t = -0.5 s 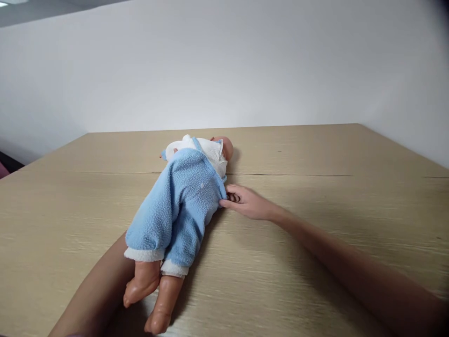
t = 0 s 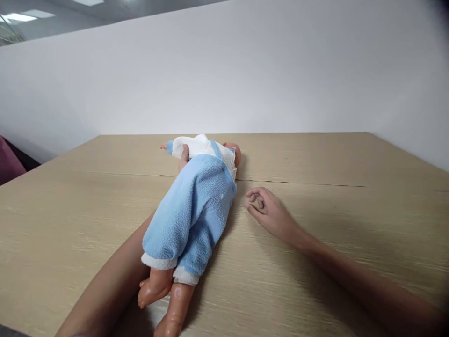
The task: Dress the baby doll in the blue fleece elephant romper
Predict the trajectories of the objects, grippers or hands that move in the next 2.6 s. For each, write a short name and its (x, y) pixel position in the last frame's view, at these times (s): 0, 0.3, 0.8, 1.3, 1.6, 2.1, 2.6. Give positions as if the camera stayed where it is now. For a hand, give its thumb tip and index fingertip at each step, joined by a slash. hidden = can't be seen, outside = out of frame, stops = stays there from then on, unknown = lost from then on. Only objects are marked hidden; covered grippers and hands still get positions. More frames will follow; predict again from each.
baby doll in blue and white fleece romper: (211, 191) (219, 192) (232, 194) (242, 205) (247, 207) (257, 214) (255, 212)
right hand: (247, 204)/(247, 198) (280, 221)/(281, 215) (288, 221)/(289, 219) (287, 221)/(287, 221) (288, 219)/(287, 218) (339, 184)/(308, 189) (300, 195)/(298, 209)

